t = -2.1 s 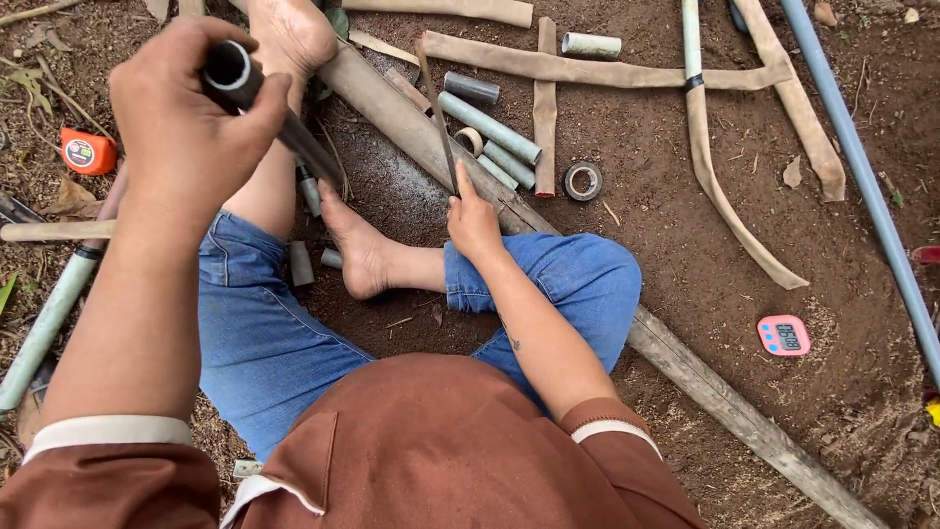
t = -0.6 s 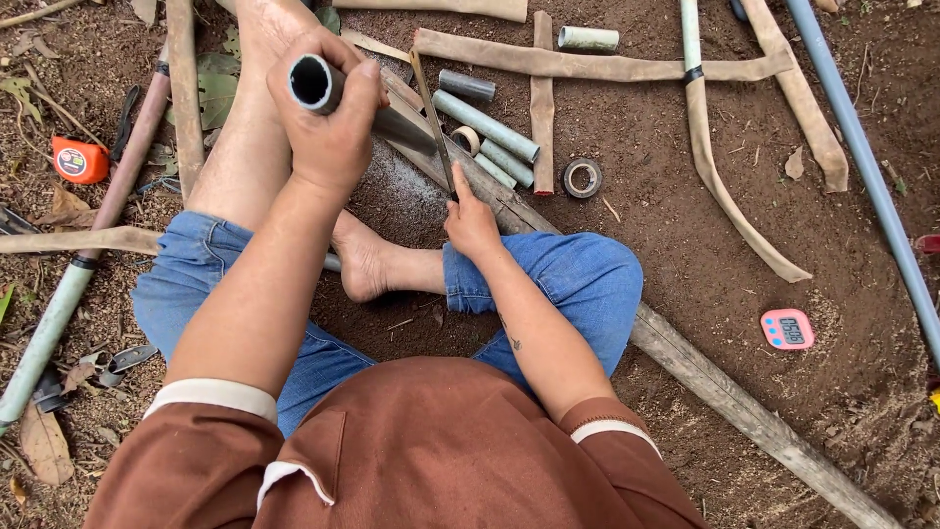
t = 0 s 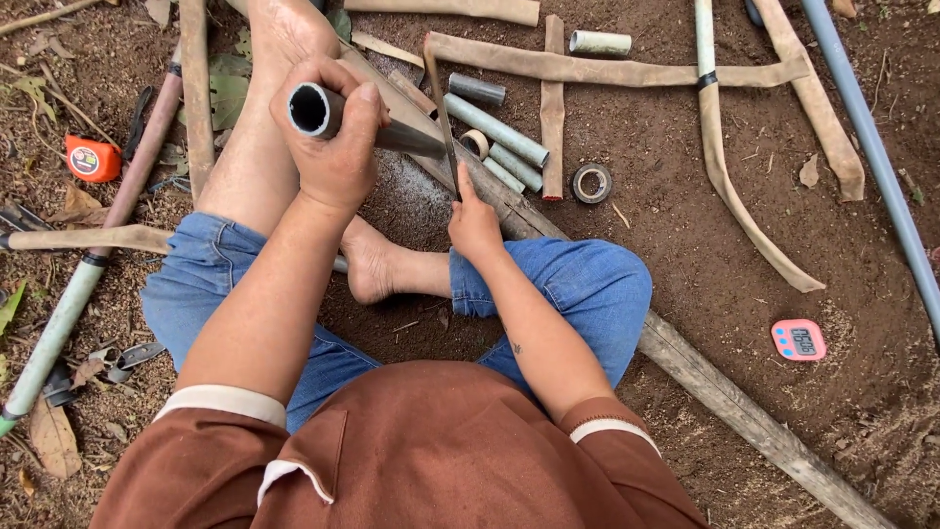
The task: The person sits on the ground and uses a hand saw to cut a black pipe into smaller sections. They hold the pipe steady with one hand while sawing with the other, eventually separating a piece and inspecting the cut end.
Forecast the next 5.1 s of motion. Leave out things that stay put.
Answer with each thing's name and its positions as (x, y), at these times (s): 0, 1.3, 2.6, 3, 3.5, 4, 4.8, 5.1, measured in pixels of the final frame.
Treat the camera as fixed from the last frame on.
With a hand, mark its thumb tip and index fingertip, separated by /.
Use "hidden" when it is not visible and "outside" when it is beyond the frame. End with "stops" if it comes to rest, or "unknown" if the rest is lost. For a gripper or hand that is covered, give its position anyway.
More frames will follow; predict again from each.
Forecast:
black pipe: (388, 132) (370, 98) (375, 117) (330, 150) (298, 183) (247, 233) (208, 235) (236, 234)
hand saw: (444, 118) (448, 117) (455, 100) (454, 110) (473, 120) (484, 115) (376, 135) (406, 122)
left hand: (372, 91)/(359, 105) outside/(306, 27) (367, 64)/(332, 73) (310, 142)/(278, 143) (283, 188)/(263, 176) (77, 181)/(104, 200) outside/(18, 212) (35, 203)/(77, 208)
right hand: (459, 209)/(466, 161) (453, 208)/(468, 157) (458, 204)/(474, 154) (459, 205)/(473, 156) (469, 197)/(493, 164) (499, 242)/(502, 209) (416, 290)/(453, 256) (429, 273)/(468, 256)

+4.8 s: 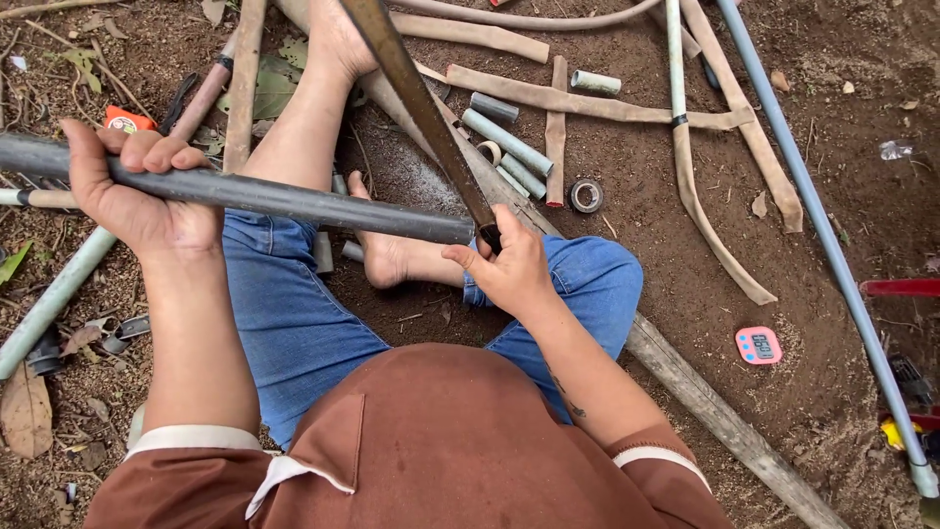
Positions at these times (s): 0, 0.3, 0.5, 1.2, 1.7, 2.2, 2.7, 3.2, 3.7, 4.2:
black pipe: (257, 195) (276, 203) (285, 203) (293, 202) (271, 196) (257, 211) (265, 209) (263, 206) (282, 205) (287, 201)
hand saw: (426, 118) (448, 114) (432, 145) (425, 137) (469, 121) (472, 130) (449, 134) (447, 124) (459, 119) (492, 111)
left hand: (60, 136)/(105, 144) (113, 144)/(147, 155) (148, 146)/(167, 147) (124, 140)/(168, 154) (52, 164)/(138, 154) (11, 157)/(46, 161) (30, 145)/(73, 155) (72, 140)/(103, 149) (100, 142)/(136, 147) (123, 139)/(163, 153)
right hand: (443, 253)/(475, 229) (453, 242)/(485, 234) (467, 234)/(490, 239) (453, 256)/(490, 235) (460, 250)/(482, 238) (455, 256)/(478, 243) (453, 257)/(477, 251) (458, 251)/(483, 249) (455, 249)/(489, 235) (458, 245)/(486, 233)

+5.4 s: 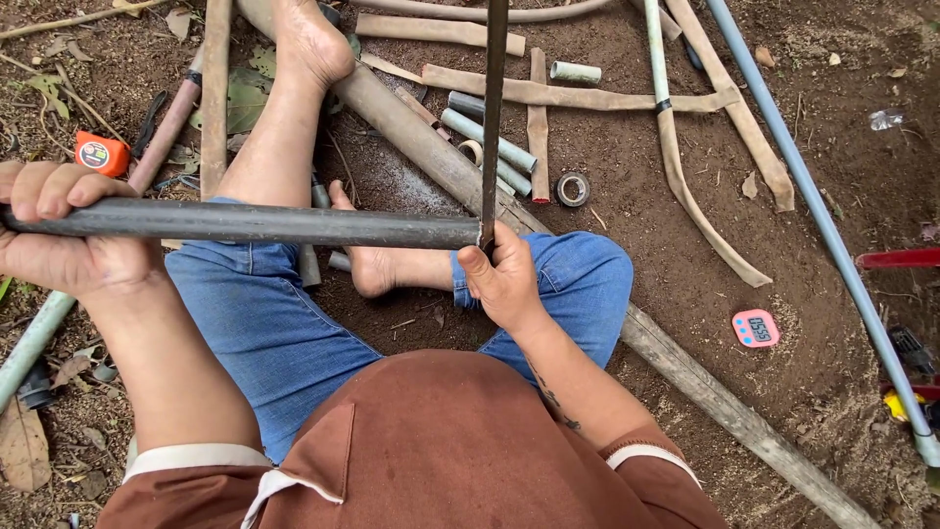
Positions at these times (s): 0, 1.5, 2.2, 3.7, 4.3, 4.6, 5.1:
black pipe: (250, 223) (262, 230) (275, 210) (314, 196) (370, 145) (329, 156) (263, 186)
hand saw: (493, 110) (490, 122) (505, 119) (431, 191) (455, 165) (484, 134) (519, 142)
left hand: outside (53, 175)/(69, 191) (64, 155)/(102, 166) (209, 166)/(244, 164) (221, 171)/(271, 159) (173, 211)/(230, 193) (46, 291)/(147, 234)
right hand: (466, 254)/(461, 247) (469, 265)/(471, 260) (474, 235)/(484, 229) (463, 256)/(457, 231) (489, 239)/(482, 206) (500, 219)/(504, 194) (502, 242)/(500, 229)

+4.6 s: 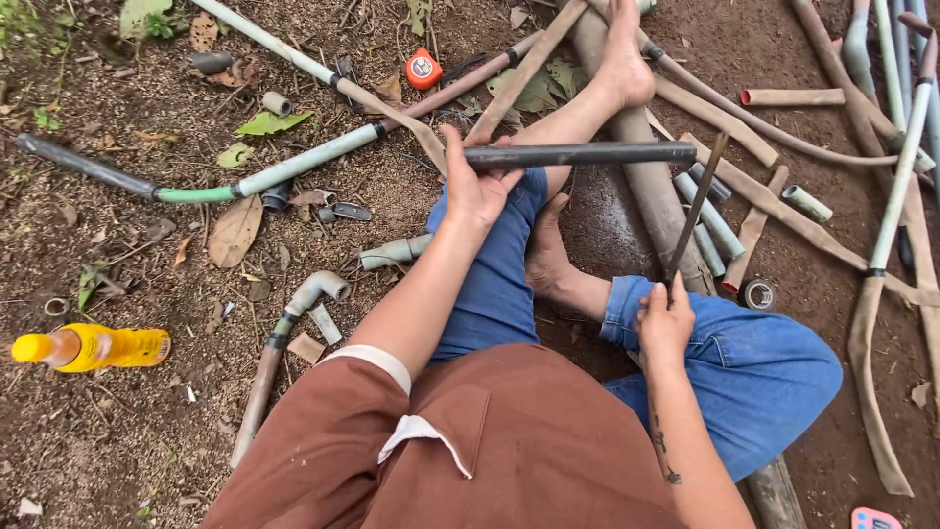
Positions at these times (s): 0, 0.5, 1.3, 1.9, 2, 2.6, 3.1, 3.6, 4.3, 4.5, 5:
black pipe: (573, 153) (550, 145) (600, 173) (592, 226) (588, 238) (587, 255) (588, 259) (586, 256) (565, 214) (559, 227) (618, 248)
hand saw: (696, 209) (800, 294) (756, 293) (690, 260) (700, 257) (656, 242) (653, 220) (654, 221) (809, 277) (845, 254) (845, 254)
left hand: (436, 125)/(478, 136) (372, 129)/(446, 130) (509, 128)/(556, 108) (525, 206)/(527, 204) (522, 239)/(523, 229) (530, 250)/(531, 257) (521, 248)/(519, 274) (519, 244)/(516, 271) (492, 226)/(501, 212) (487, 260)/(499, 230) (494, 351)/(522, 337)
right hand: (662, 285)/(677, 266) (670, 305)/(672, 293) (608, 319)/(629, 295) (575, 334)/(582, 312) (583, 338)/(590, 316) (573, 335)/(572, 312) (574, 323)/(573, 288) (576, 314)/(576, 282) (732, 388)/(751, 380) (714, 363)/(735, 354) (592, 251)/(592, 243)

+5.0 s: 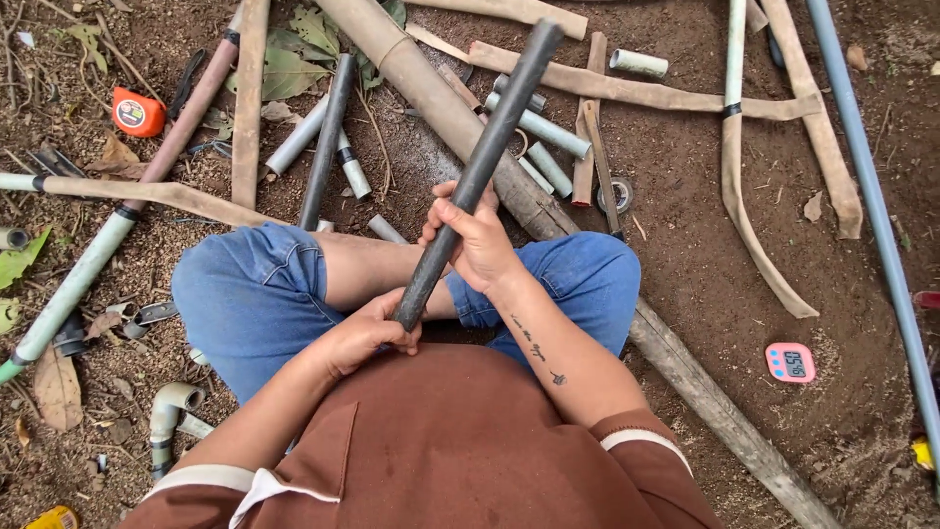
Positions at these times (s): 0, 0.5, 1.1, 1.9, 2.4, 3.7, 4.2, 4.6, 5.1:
black pipe: (476, 176) (466, 236) (451, 300) (443, 242) (460, 249) (514, 282) (526, 282) (523, 280) (459, 321)
short tan hose with red lining: (589, 118) (589, 118) (591, 119) (598, 84) (811, 82) (932, 228) (913, 200) (906, 258) (760, 281)
left hand: (404, 339)/(429, 308) (364, 358)/(382, 340) (346, 368)/(361, 355) (353, 360)/(370, 330) (348, 354)/(368, 340) (535, 317)/(541, 266) (556, 313)/(554, 264) (561, 297)/(563, 268) (530, 240)/(526, 280)
right hand: (440, 200)/(440, 187) (643, 111)/(634, 124) (569, 180)/(595, 170) (563, 126)/(558, 114) (721, 72)/(716, 53) (718, 169)/(651, 200) (745, 167)/(691, 192) (711, 195)/(677, 228) (661, 204)/(618, 170)

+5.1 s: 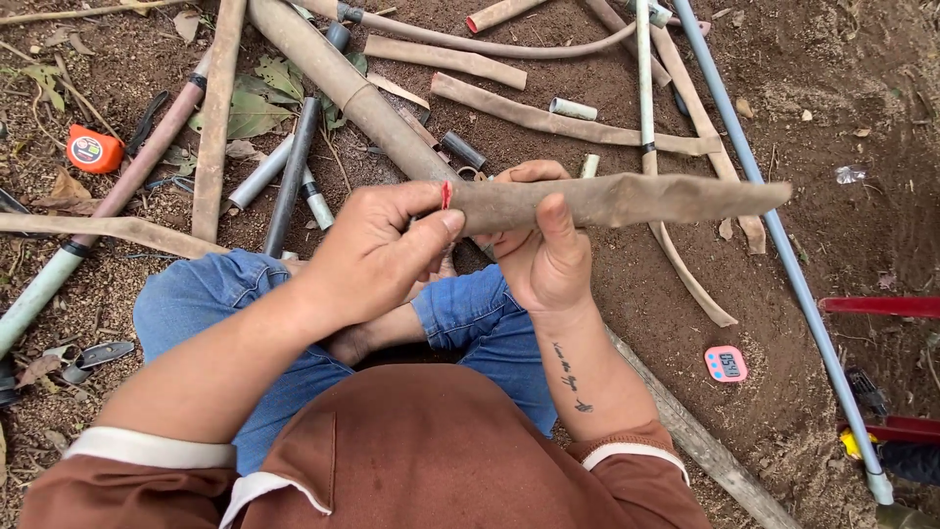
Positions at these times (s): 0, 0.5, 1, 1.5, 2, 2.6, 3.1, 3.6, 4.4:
black pipe: (404, 307) (313, 354) (313, 354) (313, 354) (313, 354) (313, 354) (313, 354) (313, 354) (256, 276)
short tan hose with red lining: (617, 200) (593, 204) (497, 248) (470, 277) (476, 290) (465, 306) (461, 339) (471, 346) (625, 299)
left hand: (460, 221)/(460, 257) (371, 222)/(380, 212) (423, 269)/(445, 225) (441, 257)/(441, 268) (431, 237)/(438, 220) (409, 261)/(432, 247) (416, 318)/(440, 286) (424, 312)/(443, 275) (283, 319)/(266, 267)
right hand: (562, 193)/(529, 175) (663, 175)/(632, 152) (496, 261)/(456, 237) (460, 260)/(443, 268) (453, 257)/(440, 249) (450, 266)/(434, 256) (436, 312)/(408, 291) (418, 333)/(419, 306) (616, 261)/(669, 224)

